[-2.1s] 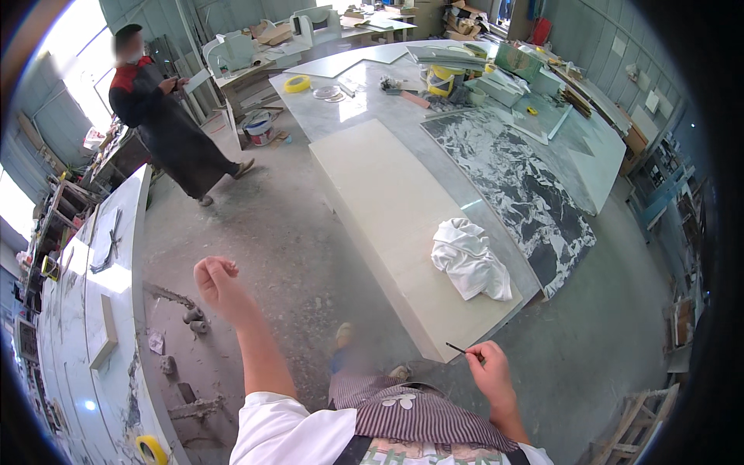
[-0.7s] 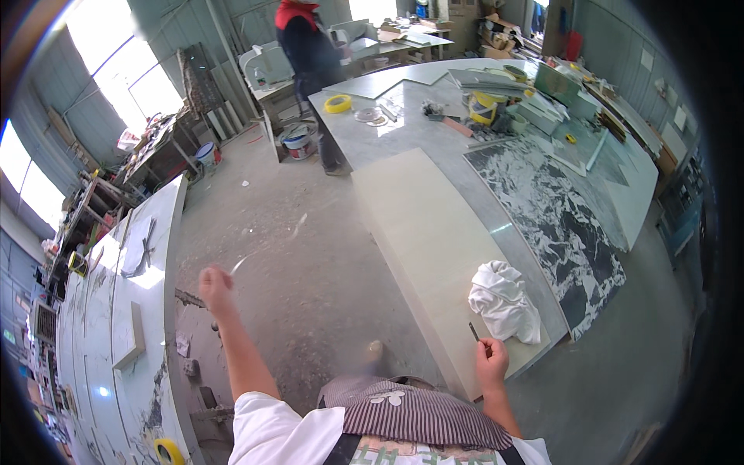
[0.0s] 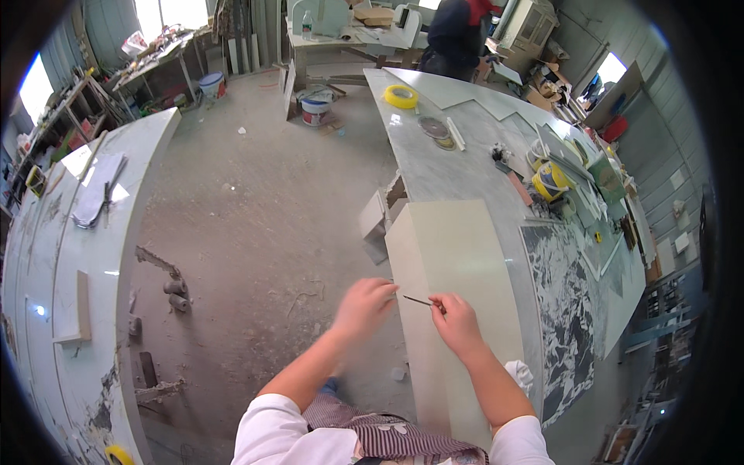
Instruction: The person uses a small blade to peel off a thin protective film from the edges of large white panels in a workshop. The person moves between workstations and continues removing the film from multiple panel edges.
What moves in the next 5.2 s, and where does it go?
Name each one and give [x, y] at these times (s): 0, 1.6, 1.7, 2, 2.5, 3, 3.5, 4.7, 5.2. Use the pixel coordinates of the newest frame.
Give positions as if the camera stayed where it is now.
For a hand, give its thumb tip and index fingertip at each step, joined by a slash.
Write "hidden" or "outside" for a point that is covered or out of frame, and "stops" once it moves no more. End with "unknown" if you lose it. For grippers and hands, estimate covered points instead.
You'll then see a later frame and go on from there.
small dark blade: [417, 301] [416, 217] [416, 217] [419, 229] [426, 262] [435, 298] [440, 339] [450, 426] [451, 457]
crumpled protective film strip: hidden hidden hidden [417, 230] [422, 262] [429, 299] [434, 339] [444, 425] [446, 455]
left hand: [390, 301]/[395, 287] [413, 222]/[412, 222] [413, 223]/[412, 223] [416, 236]/[414, 234] [423, 268]/[422, 264] [430, 304]/[429, 299] [434, 343]/[434, 337] [443, 425]/[444, 422] [445, 454]/[446, 452]
right hand: [435, 307]/[434, 300] [419, 214]/[424, 215] [420, 215]/[424, 216] [423, 229]/[428, 229] [432, 261]/[435, 259] [440, 300]/[442, 296] [445, 340]/[449, 339] [454, 430]/[458, 429] [455, 462]/[459, 460]

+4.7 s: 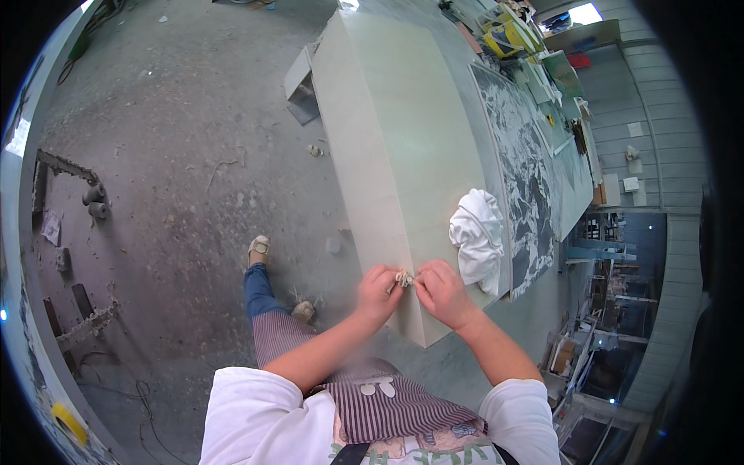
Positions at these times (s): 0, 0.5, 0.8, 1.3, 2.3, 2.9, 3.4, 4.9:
small dark blade: [410, 280] [418, 328] [419, 338] [421, 338] [393, 357] [396, 418] outside hidden
crumpled protective film strip: [402, 279] [410, 325] [412, 337] [411, 335] hidden hidden hidden hidden
left hand: [400, 283]/[401, 276] [408, 326]/[410, 322] [408, 337]/[410, 333] [405, 334]/[408, 331] [387, 363]/[387, 354] [329, 361]/[337, 350] [344, 439]/[353, 432] outside
right hand: [417, 284]/[424, 281] [424, 333]/[430, 330] [423, 345]/[429, 342] [422, 347]/[428, 348] [395, 361]/[400, 360] [399, 435]/[403, 438] outside outside

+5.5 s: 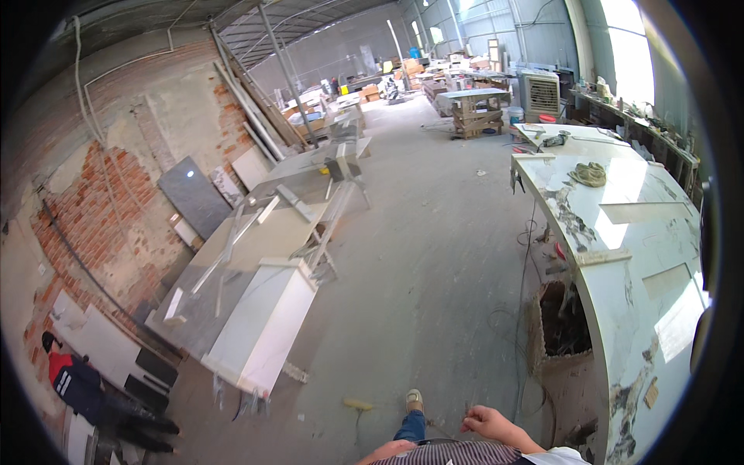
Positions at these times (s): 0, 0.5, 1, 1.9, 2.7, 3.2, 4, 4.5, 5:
small dark blade: [466, 409] [492, 296] [496, 241] hidden hidden [427, 134] [379, 123] [356, 126] [359, 124]
left hand: [414, 436]/[421, 439] [432, 308]/[435, 318] [428, 236]/[432, 246] [421, 166]/[423, 171] [407, 138]/[410, 141] [387, 126]/[389, 128] [363, 122]/[364, 123] stops
right hand: [465, 423]/[468, 422] [507, 369]/[509, 373] [496, 250]/[497, 251] [473, 197]/[476, 200] [447, 157]/[449, 158] [426, 137]/[428, 138] [380, 122]/[381, 124] [357, 124]/[357, 126] [358, 123]/[357, 124]

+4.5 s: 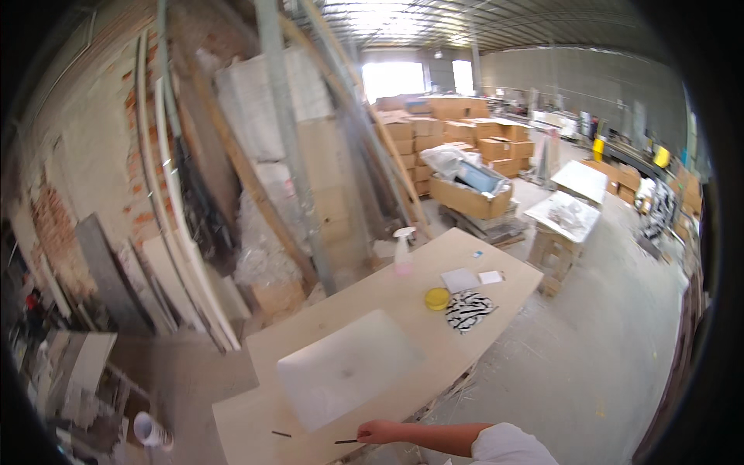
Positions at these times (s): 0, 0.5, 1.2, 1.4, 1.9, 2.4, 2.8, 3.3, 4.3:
small dark blade: [346, 442] outside outside outside outside outside outside outside outside
right hand: [356, 442]/[358, 440] [310, 463]/[311, 460] outside/[243, 464] outside outside outside outside outside [279, 459]/[276, 460]

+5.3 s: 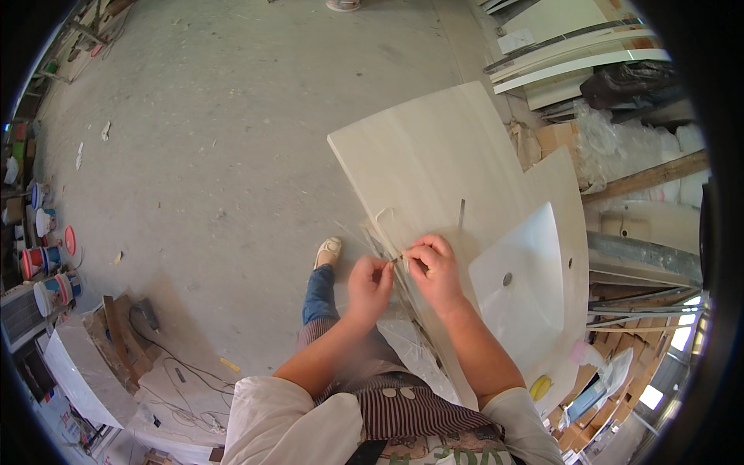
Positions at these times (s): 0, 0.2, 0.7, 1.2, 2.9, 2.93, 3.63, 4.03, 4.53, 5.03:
small dark blade: [396, 258] [401, 268] [411, 291] [421, 313] [440, 379] [440, 378] [437, 338] [397, 263] [350, 154] [359, 144]
thin protective film strip: [385, 223] [387, 226] [391, 238] [387, 229] [373, 219] [373, 219] [278, 248] hidden hidden hidden
left hand: [392, 265]/[384, 269] [396, 273]/[388, 277] [405, 295]/[399, 298] [415, 317]/[409, 321] [438, 366]/[437, 361] [439, 366]/[438, 361] [233, 320]/[216, 320] [364, 266]/[362, 250] [355, 162]/[351, 162] [362, 155]/[359, 156]
right hand: [410, 257]/[410, 254] [413, 268]/[413, 265] [423, 290]/[422, 287] [432, 311]/[432, 309] [452, 377]/[452, 375] [450, 378]/[451, 375] [448, 344]/[449, 336] [408, 261]/[408, 251] [346, 143]/[349, 140] [354, 132]/[361, 133]

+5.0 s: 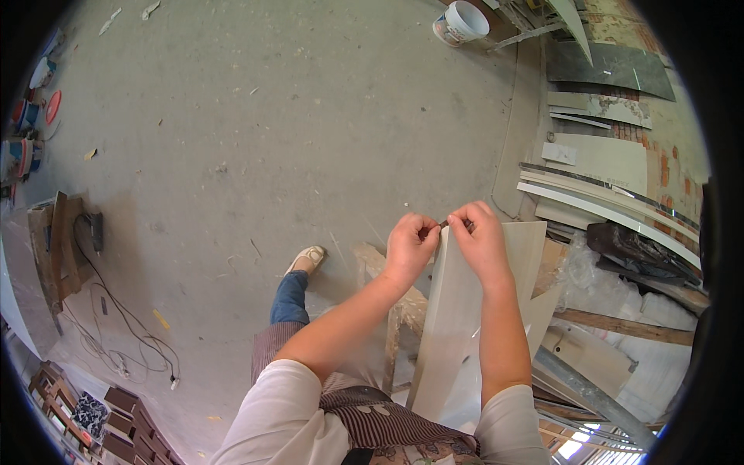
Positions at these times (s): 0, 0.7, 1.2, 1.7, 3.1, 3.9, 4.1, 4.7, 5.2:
small dark blade: [443, 223] [442, 240] [433, 285] [425, 322] [410, 387] [405, 409] [403, 416] [397, 430] [395, 439]
thin protective film strip: hidden [433, 244] [423, 273] [413, 317] [407, 383] [406, 404] [404, 408] [398, 423] [396, 432]
left hand: [435, 229]/[431, 228] [432, 243]/[430, 240] [425, 285]/[424, 283] [416, 321]/[417, 320] [402, 385]/[403, 384] [399, 406]/[398, 406] [397, 412]/[397, 412] [391, 427]/[393, 427] [389, 436]/[390, 436]
right hand: [452, 217]/[456, 220] [450, 244]/[454, 246] [439, 291]/[444, 291] [430, 327]/[434, 327] [414, 393]/[417, 396] [407, 415]/[410, 417] [405, 421]/[408, 423] [400, 434]/[402, 436] [397, 443]/[400, 445]

